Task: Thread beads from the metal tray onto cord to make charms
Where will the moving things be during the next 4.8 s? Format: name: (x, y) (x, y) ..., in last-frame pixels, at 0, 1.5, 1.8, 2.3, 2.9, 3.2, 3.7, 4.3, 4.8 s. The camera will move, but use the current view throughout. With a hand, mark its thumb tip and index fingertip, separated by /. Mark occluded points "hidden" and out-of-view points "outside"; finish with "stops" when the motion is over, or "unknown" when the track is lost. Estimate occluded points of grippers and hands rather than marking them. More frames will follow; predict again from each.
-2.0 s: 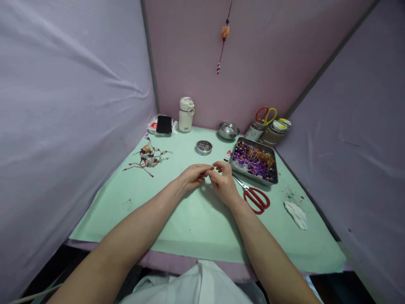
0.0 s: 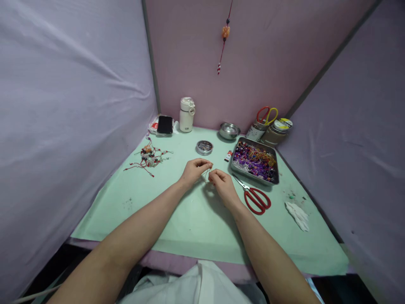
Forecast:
thin tan cord: (208, 174) (216, 176) (218, 169) (219, 175) (214, 174) (213, 173) (212, 170) (214, 167) (212, 166)
left hand: (213, 165)/(212, 165) (217, 172)/(217, 173) (217, 172)/(216, 174) (218, 176)/(217, 177) (214, 167)/(215, 168) (215, 165)/(214, 165) (216, 166)/(216, 166) (216, 166)/(217, 166) (211, 161)/(212, 161)
right hand: (212, 174)/(211, 180) (219, 166)/(218, 166) (234, 159)/(235, 161) (246, 157)/(246, 159) (217, 167)/(217, 168) (223, 165)/(222, 161) (222, 163)/(218, 165) (217, 166)/(217, 168) (214, 167)/(214, 170)

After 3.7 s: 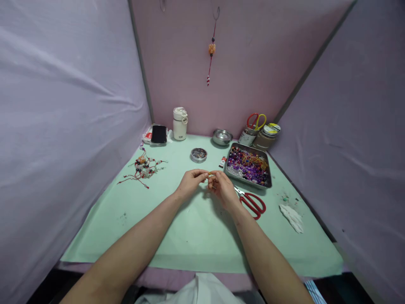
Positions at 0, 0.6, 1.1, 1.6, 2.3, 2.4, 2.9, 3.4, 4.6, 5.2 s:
right hand: (216, 171)/(213, 174) (212, 175)/(212, 177) (209, 176)/(210, 179) (210, 176)/(210, 178) (214, 174)/(210, 171) (212, 174)/(210, 174) (214, 174)/(213, 176) stops

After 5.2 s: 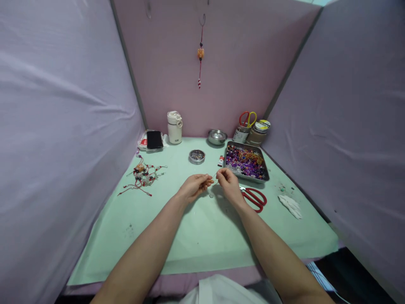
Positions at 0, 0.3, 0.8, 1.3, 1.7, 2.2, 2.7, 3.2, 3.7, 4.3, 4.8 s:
right hand: (218, 173)/(219, 175) (218, 173)/(218, 175) (217, 173)/(218, 175) (218, 173)/(219, 175) (219, 172)/(219, 174) (218, 173)/(218, 175) (212, 177)/(213, 180) (212, 176)/(213, 181) (213, 177)/(214, 182) (211, 183)/(210, 185) (216, 175)/(215, 177)

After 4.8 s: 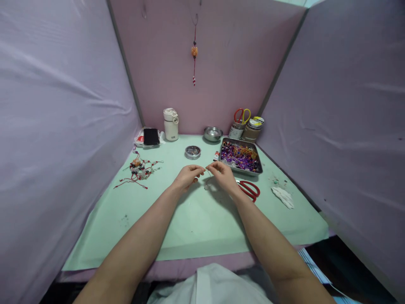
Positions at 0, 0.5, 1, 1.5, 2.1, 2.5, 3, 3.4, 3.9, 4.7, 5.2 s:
right hand: (210, 166)/(209, 169) (209, 166)/(211, 169) (206, 172)/(205, 174) (210, 167)/(208, 170) (208, 170)/(208, 174) (208, 171)/(208, 176) (208, 171)/(208, 175) (209, 168)/(209, 171) (211, 168)/(210, 170) (212, 169)/(210, 168) (205, 175)/(197, 175)

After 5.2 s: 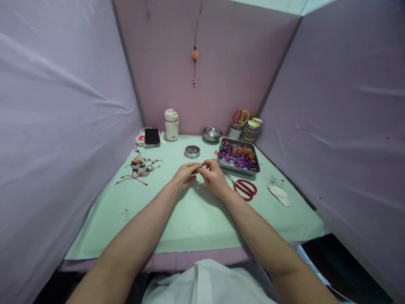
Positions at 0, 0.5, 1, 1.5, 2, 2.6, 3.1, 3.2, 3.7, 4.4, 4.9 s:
thin tan cord: (200, 175) (199, 169) (193, 171) (199, 173) (201, 172) (205, 171) (209, 172) (210, 171) (210, 174) (205, 170) (208, 169)
left hand: (203, 164)/(203, 165) (201, 165)/(200, 166) (198, 162)/(196, 164) (201, 163)/(200, 163) (202, 164)/(202, 164) (204, 167)/(206, 168) (208, 170)/(208, 170) (208, 171)/(208, 171) (208, 170)/(208, 171) (203, 162)/(203, 162) (207, 166)/(207, 164)
right hand: (203, 173)/(196, 173) (191, 184)/(188, 186) (189, 185)/(189, 187) (201, 170)/(202, 175) (202, 168)/(204, 173) (204, 166)/(204, 164) (220, 156)/(220, 157) (223, 154)/(223, 155) (227, 153)/(227, 154) (214, 162)/(216, 157) (211, 164)/(210, 162)

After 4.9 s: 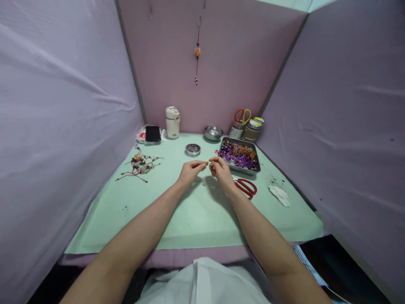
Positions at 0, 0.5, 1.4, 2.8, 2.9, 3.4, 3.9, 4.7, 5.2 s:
left hand: (208, 164)/(208, 163) (206, 162)/(206, 162) (199, 161)/(200, 160) (204, 163)/(204, 163) (205, 163)/(204, 164) (206, 164)/(205, 166) (203, 163)/(204, 164) (194, 157)/(194, 160) (192, 158)/(191, 161)
right hand: (211, 162)/(211, 161) (207, 164)/(208, 164) (210, 164)/(209, 166) (212, 161)/(213, 162) (213, 161)/(213, 163) (214, 159)/(213, 159) (202, 167)/(202, 165) (218, 161)/(218, 166) (227, 155)/(230, 166)

